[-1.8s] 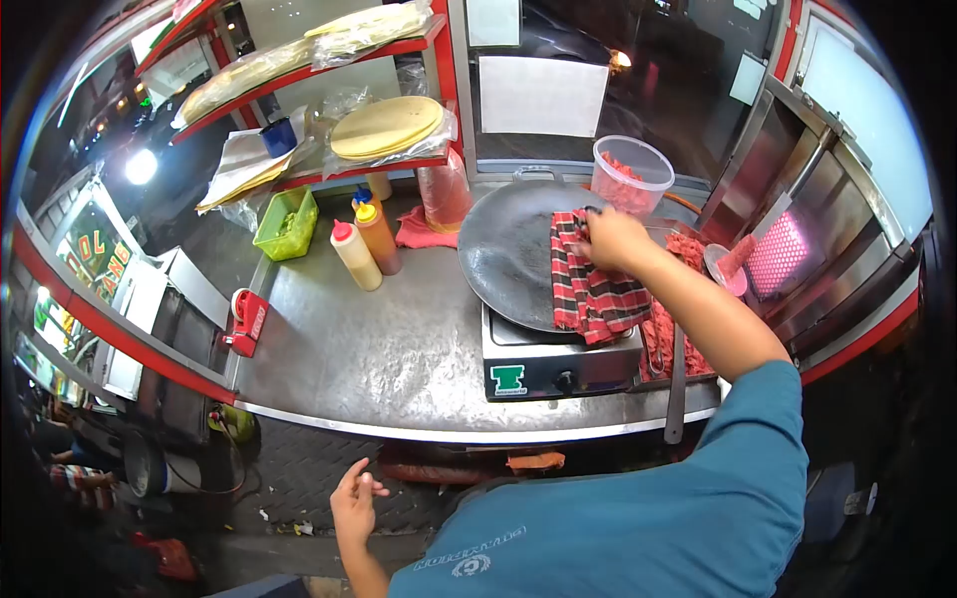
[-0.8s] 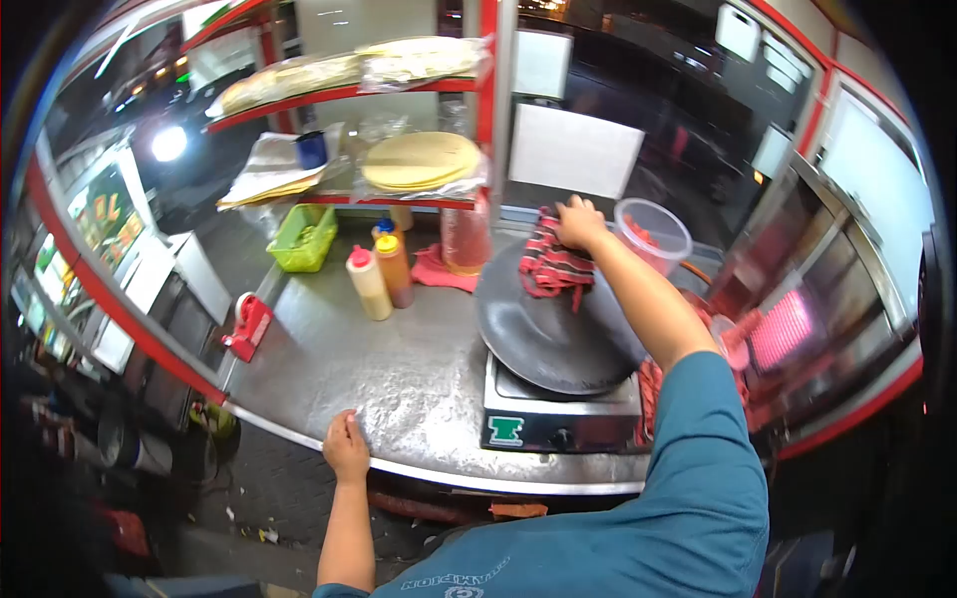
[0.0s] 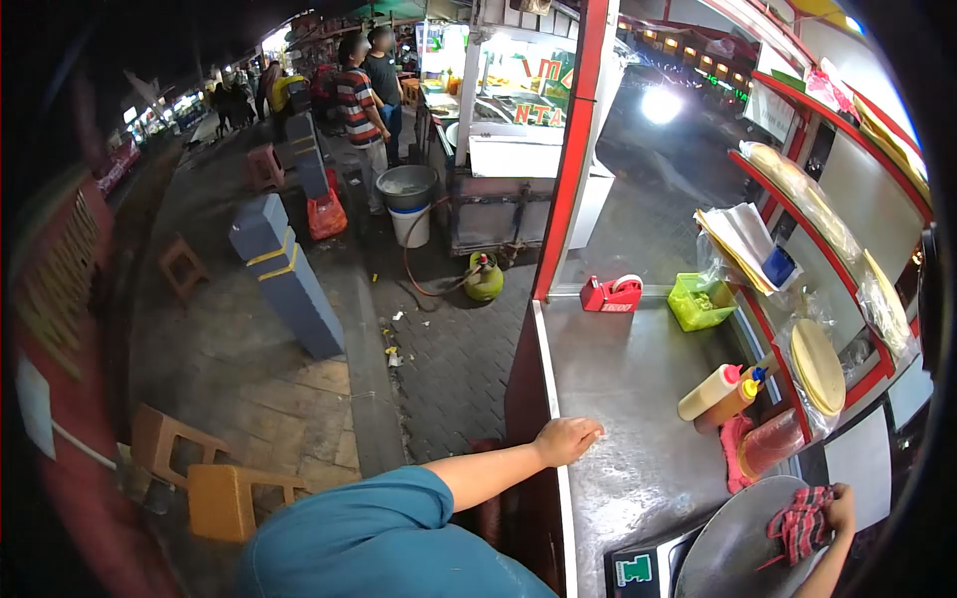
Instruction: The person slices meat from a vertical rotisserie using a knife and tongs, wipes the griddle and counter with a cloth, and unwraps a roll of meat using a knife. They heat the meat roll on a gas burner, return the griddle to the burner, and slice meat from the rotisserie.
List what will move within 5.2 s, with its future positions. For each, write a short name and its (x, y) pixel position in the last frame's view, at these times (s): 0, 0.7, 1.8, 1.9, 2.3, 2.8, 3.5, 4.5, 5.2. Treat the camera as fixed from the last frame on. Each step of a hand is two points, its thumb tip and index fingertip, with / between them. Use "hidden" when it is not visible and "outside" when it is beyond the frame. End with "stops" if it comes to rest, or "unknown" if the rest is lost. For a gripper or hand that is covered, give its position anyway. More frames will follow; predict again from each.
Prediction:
red striped cloth: (803, 522) (830, 577) (379, 571) (370, 573) (349, 574) (345, 586) (354, 573) (348, 578) hidden
round black griddle: (755, 550) (760, 586) (420, 583) (403, 581) (359, 581) (353, 585) (363, 565) (363, 574) hidden
plastic-wrapped meat roll: (770, 443) (770, 443) (770, 443) (770, 443) (770, 443) (770, 443) (770, 443) (763, 449) (719, 407)
left hand: (597, 433)/(597, 432) (577, 447)/(586, 447) (566, 462)/(580, 467) (569, 457)/(583, 462) (565, 453)/(582, 456) (570, 455)/(589, 454) (624, 467)/(639, 461) (791, 432)/(795, 418) (729, 403)/(755, 385)

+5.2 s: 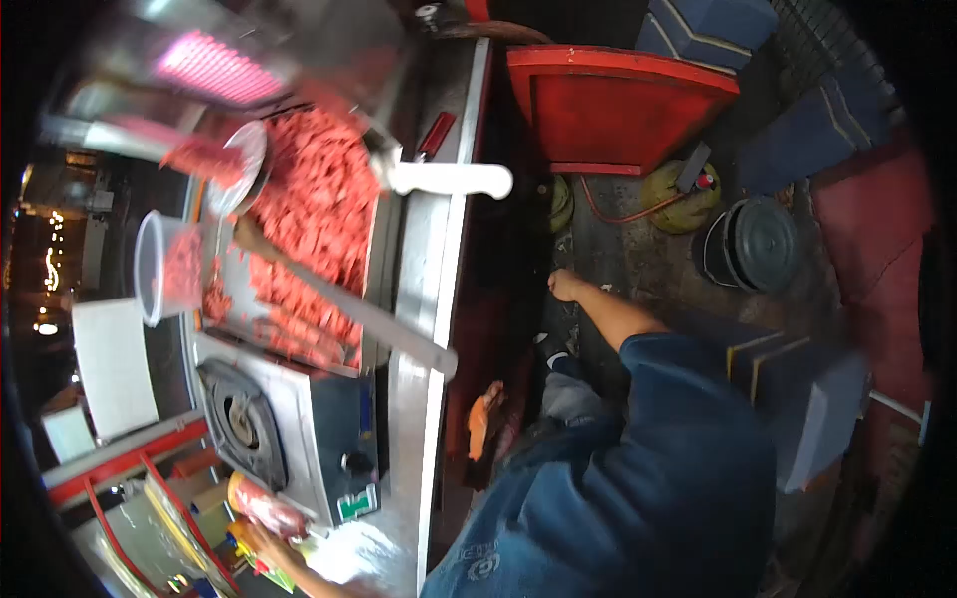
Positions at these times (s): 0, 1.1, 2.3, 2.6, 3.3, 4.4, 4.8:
plastic-wrapped meat roll: (266, 505) hidden (309, 503) (324, 529) (351, 554) (365, 569) (356, 562)
yellow-handled knife: hidden hidden (483, 469) (376, 542) (364, 545) (357, 585) (388, 587)
left hand: (258, 521)/(233, 523) (261, 481)/(226, 483) (283, 522)/(281, 507) (312, 558)/(300, 543) (341, 583)/(326, 569) outside outside/(385, 593)
right hand: (553, 288)/(549, 287) (533, 279)/(538, 275) (505, 494)/(487, 480) (405, 554)/(404, 541) (368, 551)/(375, 540) (390, 591)/(388, 581) (425, 590)/(420, 581)

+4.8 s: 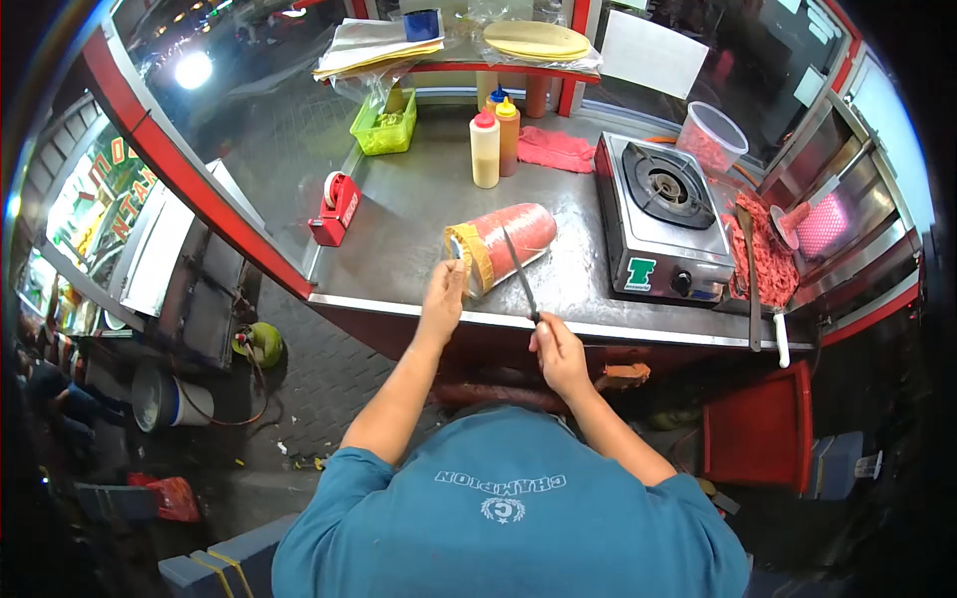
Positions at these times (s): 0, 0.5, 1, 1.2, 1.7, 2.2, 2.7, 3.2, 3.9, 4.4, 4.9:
plastic-wrapped meat roll: (501, 244) (511, 255) (511, 253) (505, 258) (518, 262) (514, 260) (516, 258) (522, 262) (522, 265) (541, 274) (544, 276)
yellow-handled knife: (525, 284) (508, 306) (516, 264) (546, 254) (501, 279) (512, 282) (484, 272) (478, 275) (515, 255) (570, 299) (541, 283)
strip of yellowish tape and wrap: hidden (470, 292) (473, 280) (464, 279) (468, 275) (461, 287) (463, 288) (455, 293) (464, 302) (490, 306) (486, 309)
left hand: (465, 269)/(467, 271) (481, 297)/(478, 302) (469, 285)/(468, 300) (472, 287)/(465, 294) (471, 291)/(467, 297) (470, 257)/(465, 255) (468, 257)/(464, 255) (451, 266)/(453, 271) (474, 277)/(465, 273) (496, 258)/(491, 262) (491, 291)/(482, 290)
right hand: (534, 330)/(533, 324) (517, 339)/(523, 325) (517, 297)/(519, 294) (551, 300)/(554, 297) (520, 319)/(526, 311) (520, 331)/(519, 322) (484, 308)/(494, 310) (492, 308)/(504, 314) (515, 297)/(536, 283) (553, 317)/(570, 313) (543, 338)/(548, 326)

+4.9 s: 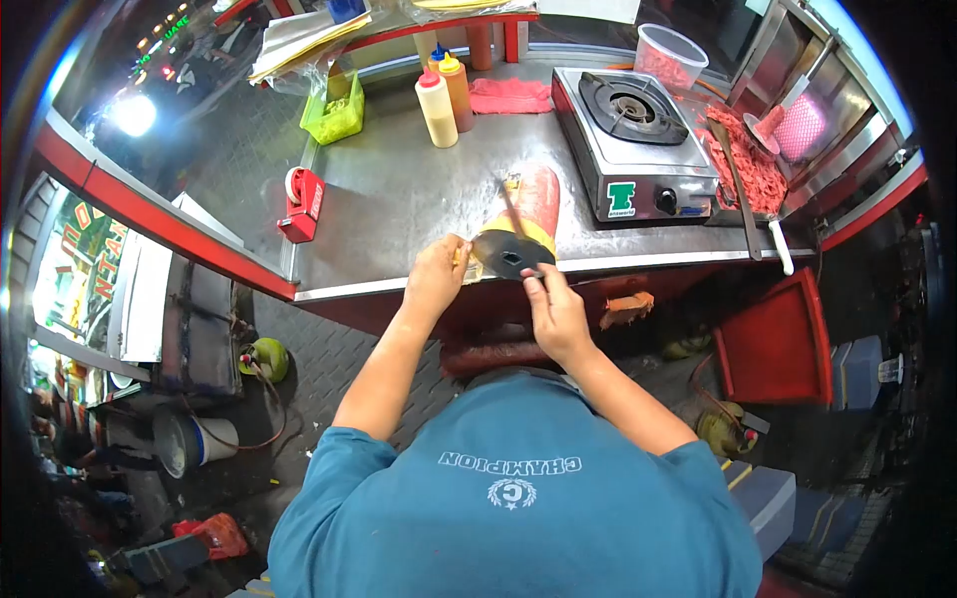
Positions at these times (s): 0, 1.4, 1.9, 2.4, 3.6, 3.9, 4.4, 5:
plastic-wrapped meat roll: (522, 220) (514, 218) (514, 218) (514, 218) (514, 218) (514, 218) (517, 212) (449, 210)
yellow-handled knife: (517, 224) (512, 291) (529, 279) (536, 299) (723, 267) (726, 266) (735, 262) (758, 236)
strip of yellowish tape and wrap: (468, 265) (456, 312) (504, 311) (508, 320) hidden hidden hidden hidden
left hand: (469, 245)/(461, 247) (438, 292)/(443, 298) (494, 275)/(506, 285) (497, 288)/(499, 296) (501, 349)/(498, 354) (473, 398)/(469, 398) (539, 239)/(531, 222) (400, 201)/(411, 203)
right hand: (531, 280)/(534, 267) (546, 306)/(552, 304) (551, 303)/(558, 301) (561, 310)/(577, 310) (719, 289)/(729, 283) (725, 287)/(734, 281) (735, 277)/(744, 272) (776, 236)/(764, 235)

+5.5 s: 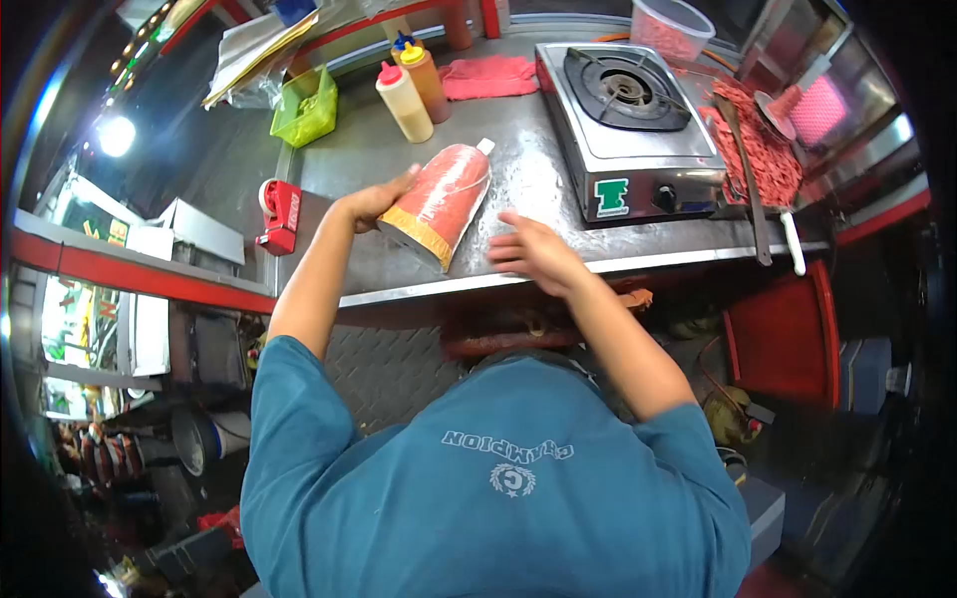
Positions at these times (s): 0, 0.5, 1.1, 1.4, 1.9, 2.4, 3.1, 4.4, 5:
long wooden spatula: (746, 176) (746, 176) (755, 169) (735, 156) (561, 110) (545, 98) (534, 95) (556, 114) (614, 150)
left hand: (417, 170)/(428, 198) (458, 234)/(425, 179) (449, 204)/(394, 162) (442, 190)/(397, 155) (449, 196)/(414, 155) (454, 197)/(405, 159) (454, 201)/(404, 164) (443, 206)/(401, 157) (441, 213)/(415, 183)
right hand: (510, 214)/(498, 222) (471, 226)/(472, 167) (764, 217)/(774, 206) (713, 213)/(721, 191) (512, 143)/(516, 171) (495, 133)/(500, 160) (492, 129)/(501, 153) (498, 142)/(500, 166) (544, 157)/(546, 187)

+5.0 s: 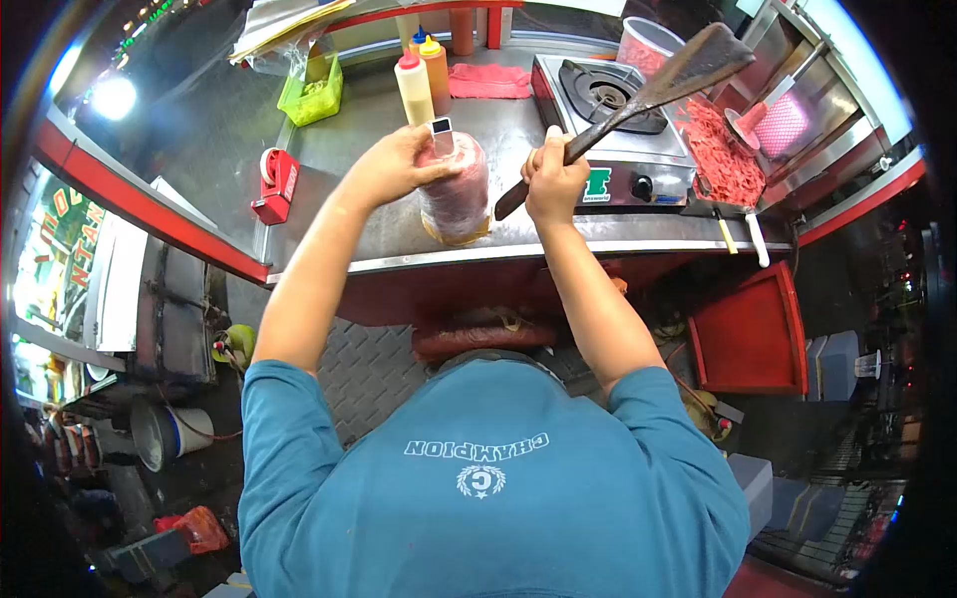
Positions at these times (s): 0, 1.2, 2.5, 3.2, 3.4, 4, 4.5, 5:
plastic-wrapped meat roll: (453, 185) (471, 184) (441, 196) (491, 136) (578, 47) (633, 50) stops
long wooden spatula: (613, 123) (676, 152) (733, 158) (733, 175) stops
left hand: (460, 168)/(433, 147) (480, 175)/(446, 134) (427, 200)/(393, 167) (516, 163)/(473, 93) (604, 70)/(564, 4) (646, 40)/(620, 4) outside (565, 289)/(571, 287)
right hand: (552, 130)/(551, 155) (665, 177)/(668, 169) (740, 172)/(743, 166) (489, 178)/(535, 102) (572, 85)/(621, 24) (628, 53)/(660, 19) (651, 171)/(666, 175) (641, 198)/(644, 195)

